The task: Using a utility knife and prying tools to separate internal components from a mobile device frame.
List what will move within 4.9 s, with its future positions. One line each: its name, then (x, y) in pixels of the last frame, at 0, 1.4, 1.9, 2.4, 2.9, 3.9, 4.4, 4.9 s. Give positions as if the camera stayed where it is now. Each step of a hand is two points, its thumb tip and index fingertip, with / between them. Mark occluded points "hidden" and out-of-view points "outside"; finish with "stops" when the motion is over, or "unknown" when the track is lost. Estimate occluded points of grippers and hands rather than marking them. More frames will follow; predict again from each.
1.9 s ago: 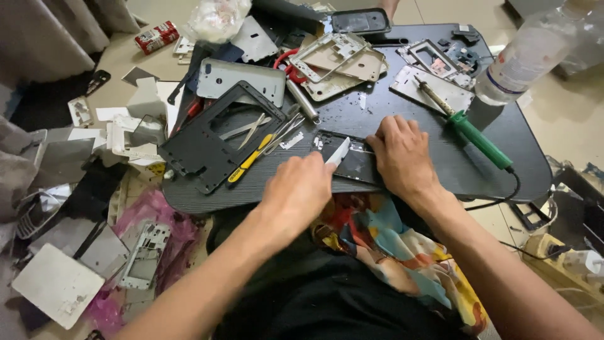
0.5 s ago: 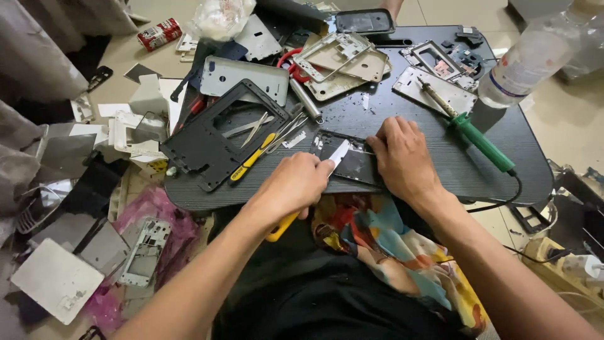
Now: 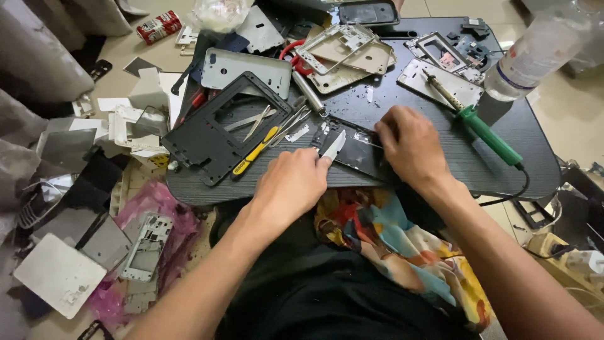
yellow-handled utility knife: (329, 154) (319, 151) (321, 137) (336, 151) (342, 151) (332, 150) (328, 139) (331, 141)
left hand: (324, 161)/(313, 171) (323, 158)/(309, 170) (308, 150)/(310, 142) (320, 155)/(329, 144) (315, 171)/(333, 154) (307, 155)/(320, 159) (305, 163)/(320, 140) (317, 157)/(324, 146)
right hand: (379, 127)/(385, 127) (375, 124)/(376, 121) (351, 174)/(390, 133) (352, 187)/(381, 138) (352, 187)/(381, 142) (351, 187)/(380, 144) (350, 186)/(385, 146) (357, 135)/(367, 129)

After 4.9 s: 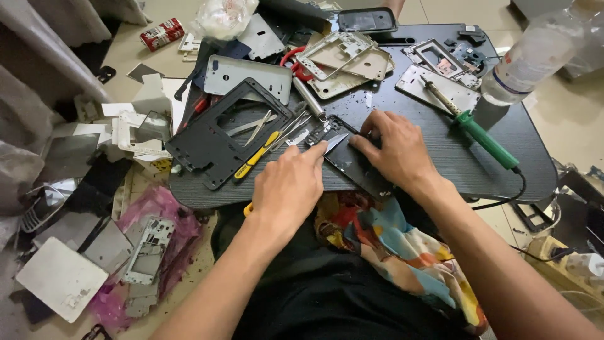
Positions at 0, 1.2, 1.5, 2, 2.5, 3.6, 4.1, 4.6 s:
yellow-handled utility knife: (330, 144) (336, 152) (338, 147) (339, 149) (343, 151) (345, 154) (344, 159) (329, 145)
left hand: (317, 160)/(324, 149) (317, 161)/(333, 154) (309, 163)/(330, 152) (322, 165)/(332, 151) (324, 163)/(339, 157) (317, 160)/(327, 171) (320, 175)/(338, 157) (319, 165)/(320, 145)
right hand: (356, 139)/(366, 133) (344, 185)/(375, 147) (343, 187)/(374, 148) (345, 184)/(376, 146) stops

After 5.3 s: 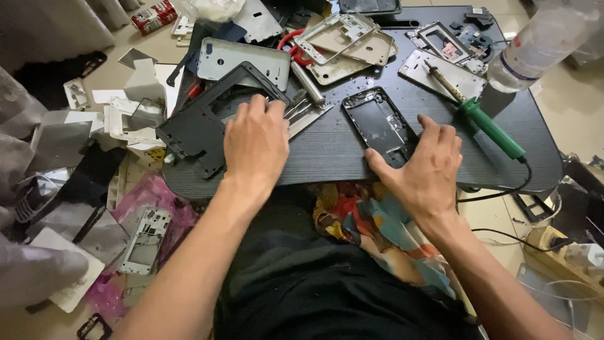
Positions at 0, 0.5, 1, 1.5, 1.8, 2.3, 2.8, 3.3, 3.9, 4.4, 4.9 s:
black phone frame: (380, 127) (378, 128) (377, 128) (378, 129) (378, 129) (377, 128) (378, 128) (363, 133) (365, 146) (362, 140) (347, 140)
left hand: (280, 123)/(278, 110) (296, 117)/(296, 113) (296, 120)/(296, 114) (302, 113)/(296, 114) (303, 111)/(296, 115) (301, 109)/(297, 113) (312, 81)/(309, 75) (302, 128)/(279, 112) (356, 157)/(365, 150) (361, 150)/(361, 152) (366, 157)/(369, 146)
right hand: (369, 152)/(421, 115) (369, 155)/(414, 121) (368, 155)/(408, 126) (369, 154)/(408, 125) (369, 152)/(408, 125) (367, 155)/(407, 124) (371, 153)/(389, 124) (365, 161)/(382, 136) (360, 184)/(391, 132) (359, 181)/(383, 129) (359, 181)/(382, 129)

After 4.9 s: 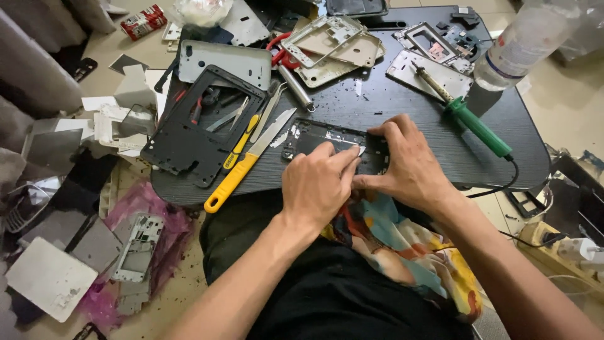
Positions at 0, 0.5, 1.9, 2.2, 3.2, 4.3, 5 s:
yellow-handled utility knife: (248, 161) (248, 161) (248, 161) (248, 161) (248, 161) (273, 123) (339, 138)
black phone frame: (337, 144) (342, 140) (338, 143) (345, 139) (343, 141) (340, 145) (348, 150)
flat metal prying tool: (360, 151) (355, 154) (358, 150) (359, 151) (286, 113) (275, 121) (275, 121)
left hand: (354, 161)/(358, 150) (349, 153)/(357, 154) (359, 161)/(362, 147) (357, 154)/(364, 152) (287, 122)/(286, 103) (263, 139)/(265, 125) (334, 145)/(328, 154)
right hand: (350, 184)/(371, 133) (351, 185)/(372, 133) (353, 187)/(374, 134) (353, 185)/(374, 133) (351, 168)/(377, 124) (352, 173)/(372, 120) (360, 148)/(372, 126)

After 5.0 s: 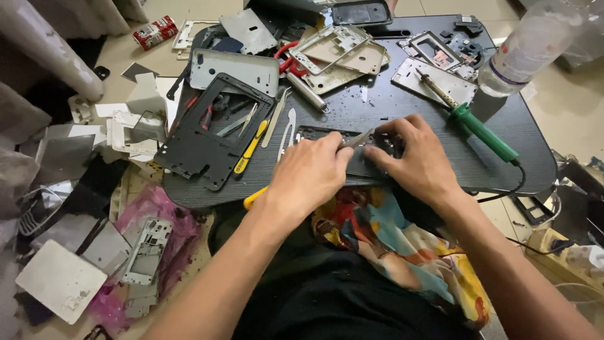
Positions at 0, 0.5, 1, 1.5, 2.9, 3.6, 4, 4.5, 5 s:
yellow-handled utility knife: (347, 144) (298, 202) (309, 191) (312, 214) (257, 170) (287, 201) (331, 138) (319, 206) (308, 185)
black phone frame: (355, 156) (351, 155) (351, 155) (350, 152) (357, 158) (345, 165) (349, 156) (358, 158) (354, 159)
left hand: (342, 150)/(335, 160) (338, 154)/(328, 159) (346, 159)/(341, 179) (355, 164)/(346, 187) (339, 146)/(331, 155) (328, 153)/(323, 162) (328, 147)/(325, 161) (344, 147)/(342, 162) (341, 142)/(337, 169)
right hand: (366, 153)/(379, 132) (360, 166)/(371, 135) (357, 189)/(372, 135) (358, 189)/(375, 137) (371, 178)/(375, 125) (360, 138)/(377, 122) (359, 135)/(380, 117) (365, 131)/(380, 117) (379, 122)/(373, 111)

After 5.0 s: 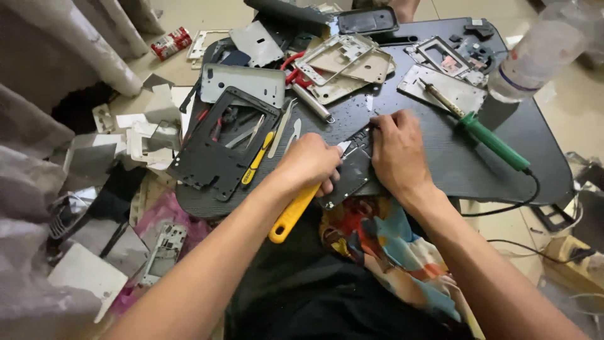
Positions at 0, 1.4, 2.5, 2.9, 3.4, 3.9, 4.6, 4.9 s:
yellow-handled utility knife: (307, 194) (326, 156) (326, 134) (326, 135) (325, 140) (328, 132) (332, 146) (331, 143)
black phone frame: (353, 167) (349, 165) (346, 175) (345, 175) (344, 183) (346, 178) stops
left hand: (339, 152)/(336, 177) (328, 165)/(318, 150) (324, 161)/(331, 164) (325, 159)/(331, 165) (348, 135)/(318, 150) (326, 134)/(318, 150) (340, 148)/(323, 160) (341, 150)/(326, 162)
right hand: (378, 131)/(372, 121) (352, 146)/(366, 120) (355, 146)/(369, 132) (357, 147)/(369, 131) (350, 152)/(359, 136) stops

